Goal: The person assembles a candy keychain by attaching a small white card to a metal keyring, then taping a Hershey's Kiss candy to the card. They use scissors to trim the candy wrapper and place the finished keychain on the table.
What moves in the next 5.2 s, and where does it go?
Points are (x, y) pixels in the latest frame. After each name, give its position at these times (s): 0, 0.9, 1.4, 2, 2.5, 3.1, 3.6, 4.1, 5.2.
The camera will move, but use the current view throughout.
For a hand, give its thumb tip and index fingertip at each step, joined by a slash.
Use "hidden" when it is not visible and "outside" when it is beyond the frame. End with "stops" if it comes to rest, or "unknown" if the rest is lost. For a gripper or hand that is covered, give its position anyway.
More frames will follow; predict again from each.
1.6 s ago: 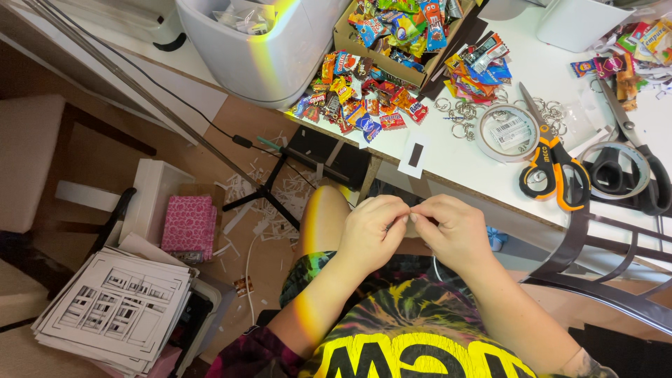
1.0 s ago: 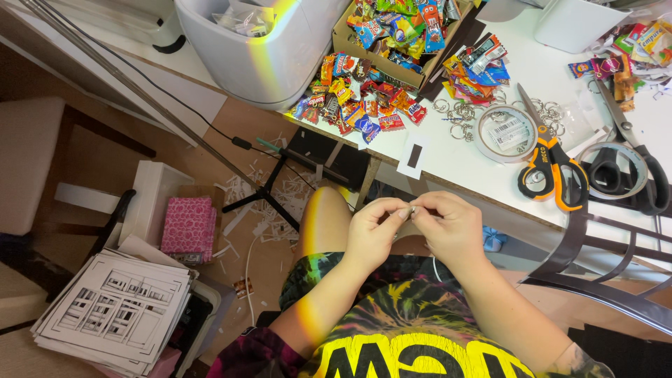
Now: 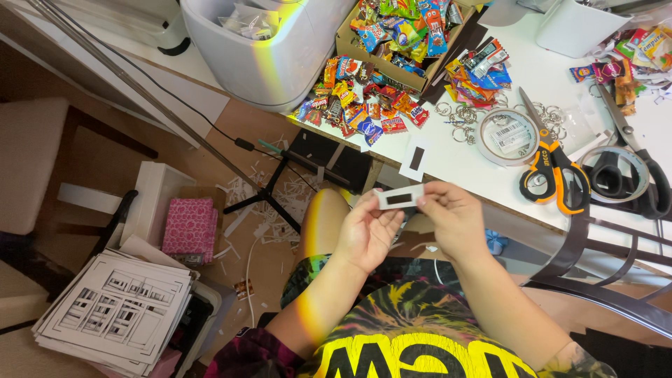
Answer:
Kisses wrapper card with white back and black strip: (400, 197) (407, 216) (408, 213) (407, 212) (403, 215) (449, 168) (446, 164) stops
Kisses wrapper card with white back and black strip: (416, 159) (416, 159) (416, 159) (416, 159) (416, 159) (416, 159) (413, 162) (407, 185) (385, 197)
left hand: (377, 198)/(377, 194) (400, 213)/(399, 201) (402, 217)/(409, 208) (402, 217)/(407, 208) (397, 211)/(399, 194) (404, 204)/(401, 181) (404, 189)/(405, 176) (395, 199)/(388, 189) (368, 200)/(373, 195)
right hand: (417, 198)/(421, 186) (419, 202)/(419, 197) (416, 209)/(415, 207) (414, 210)/(414, 207) (423, 206)/(430, 190) (471, 166)/(467, 159) (467, 162)/(463, 155) (405, 198)/(402, 195) (447, 193)/(445, 196)

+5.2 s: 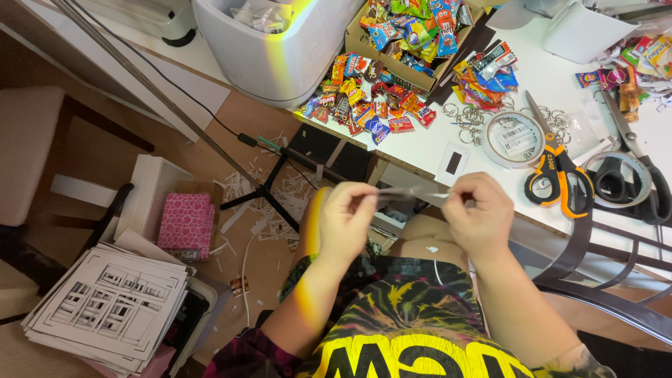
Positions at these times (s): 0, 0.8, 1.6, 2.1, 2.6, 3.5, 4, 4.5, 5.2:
Kisses wrapper card with white back and black strip: (453, 163) (452, 163) (455, 191) (418, 225) (411, 216) (407, 205) (428, 207) (418, 213) (424, 222)
Kisses wrapper card with white back and black strip: (391, 195) (397, 189) (397, 191) (399, 215) (402, 192) (396, 191) (396, 195) (405, 199) (403, 211)
left hand: (373, 198)/(379, 192) (377, 201)/(380, 200) (371, 205)/(375, 196) (402, 215)/(396, 215) (386, 204)/(387, 196) (393, 204)/(391, 207) (393, 210)/(400, 195) (406, 223)/(394, 190) (404, 218)/(404, 206)
right hand: (452, 193)/(451, 196) (447, 185)/(456, 177) (475, 189)/(478, 186) (437, 219)/(441, 210) (425, 213)/(437, 205) (431, 204)/(428, 205) (433, 201)/(437, 200) (417, 206)/(426, 208) (425, 212)/(432, 213)

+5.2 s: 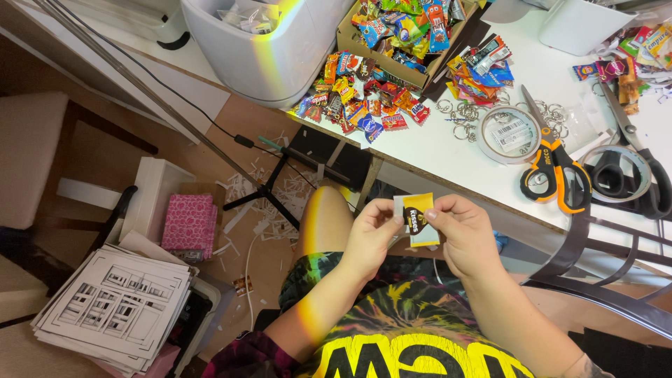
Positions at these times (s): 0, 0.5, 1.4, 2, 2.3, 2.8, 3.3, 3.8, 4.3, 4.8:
Kisses wrapper card with white back and black strip: (421, 220) (418, 225) (417, 226) (416, 227) (416, 227) (416, 227) (417, 226) (415, 225) (404, 221) (410, 228)
left hand: (401, 217)/(401, 205) (395, 219)/(401, 201) (395, 212)/(402, 200) (392, 210)/(401, 202) (391, 211)/(401, 203) (397, 214)/(403, 205) (399, 215)/(404, 206) (396, 213)/(401, 207) (385, 207)/(395, 203) (395, 210)/(404, 211)

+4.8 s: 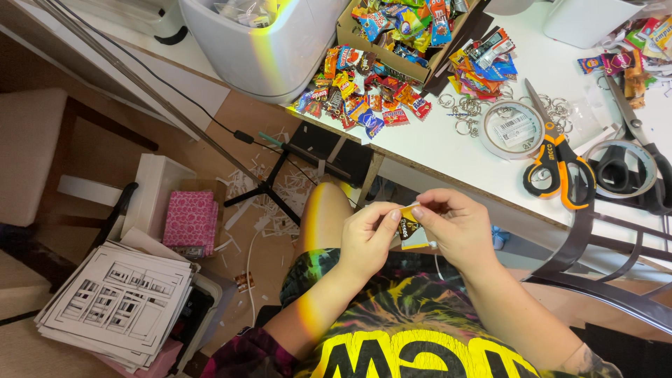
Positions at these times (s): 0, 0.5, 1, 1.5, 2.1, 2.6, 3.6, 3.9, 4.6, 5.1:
left hand: (395, 207)/(405, 209) (393, 209)/(402, 213) (386, 205)/(394, 210) (390, 207)/(397, 214) (393, 209)/(397, 216) (395, 217)/(395, 206) (389, 226)/(403, 198) (381, 224)/(399, 200) (388, 227)/(408, 203) (394, 231)/(411, 205)
right hand: (415, 211)/(420, 199) (410, 214)/(415, 203) (406, 220)/(413, 219) (409, 214)/(419, 206) (410, 216)/(416, 212) (407, 217)/(412, 212) (413, 213)/(418, 207) (414, 217)/(419, 211) (413, 217)/(416, 208) (418, 210)/(413, 204)

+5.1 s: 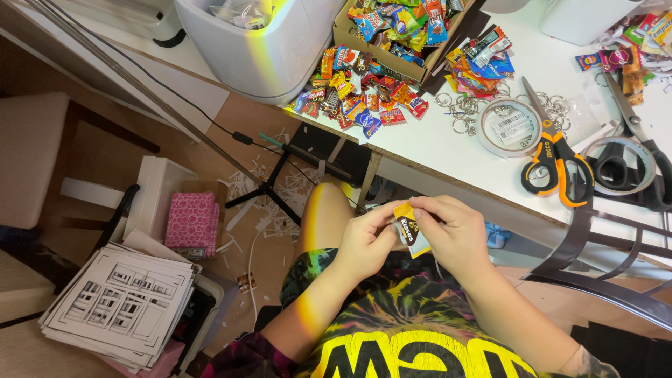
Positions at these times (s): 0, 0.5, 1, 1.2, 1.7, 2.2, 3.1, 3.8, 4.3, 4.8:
Kisses wrapper card with white back and black strip: (412, 229) (398, 222) (394, 205) (399, 208) (403, 208) (406, 213) (408, 212) (405, 216) (406, 227) (404, 195)
left hand: (393, 230)/(409, 204) (393, 206)/(396, 203) (379, 202)/(376, 190) (385, 202)/(384, 191) (384, 205)/(388, 200) (387, 207)/(393, 204) (389, 209)/(396, 205) (406, 215)/(402, 204) (398, 211)/(401, 217) (381, 202)/(387, 209)
right hand: (417, 209)/(411, 203) (411, 218)/(415, 201) (409, 215)/(418, 198) (416, 210)/(424, 199) (417, 206)/(427, 189) (421, 205)/(428, 201) (422, 201)/(432, 195) (418, 205)/(435, 182) (416, 202)/(425, 190) (406, 210)/(421, 177)

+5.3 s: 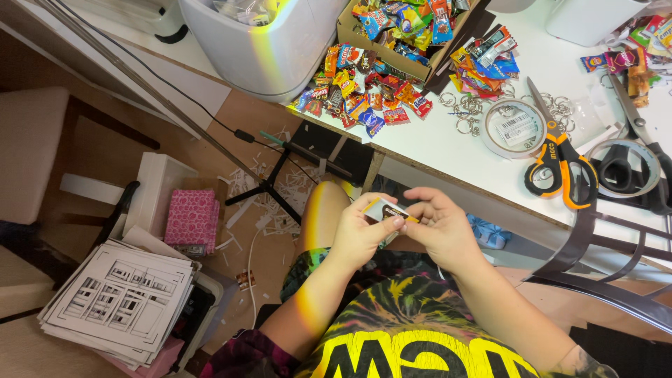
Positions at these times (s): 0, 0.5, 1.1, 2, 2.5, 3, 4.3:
Kisses wrapper card with white back and black strip: (388, 213) (380, 213) (395, 217) (400, 216) (389, 218) (400, 224) (394, 209)
left hand: (402, 220)/(390, 199) (398, 216)/(376, 182) (392, 213)/(378, 185) (386, 205)/(374, 179) (381, 201)/(365, 177) (392, 210)/(380, 185) (387, 202)/(388, 196)
right hand: (399, 224)/(405, 198) (405, 220)/(415, 203) (401, 222)/(415, 194) (413, 202)/(429, 184) (397, 220)/(403, 200) (402, 218)/(405, 218) (399, 212)/(401, 208)

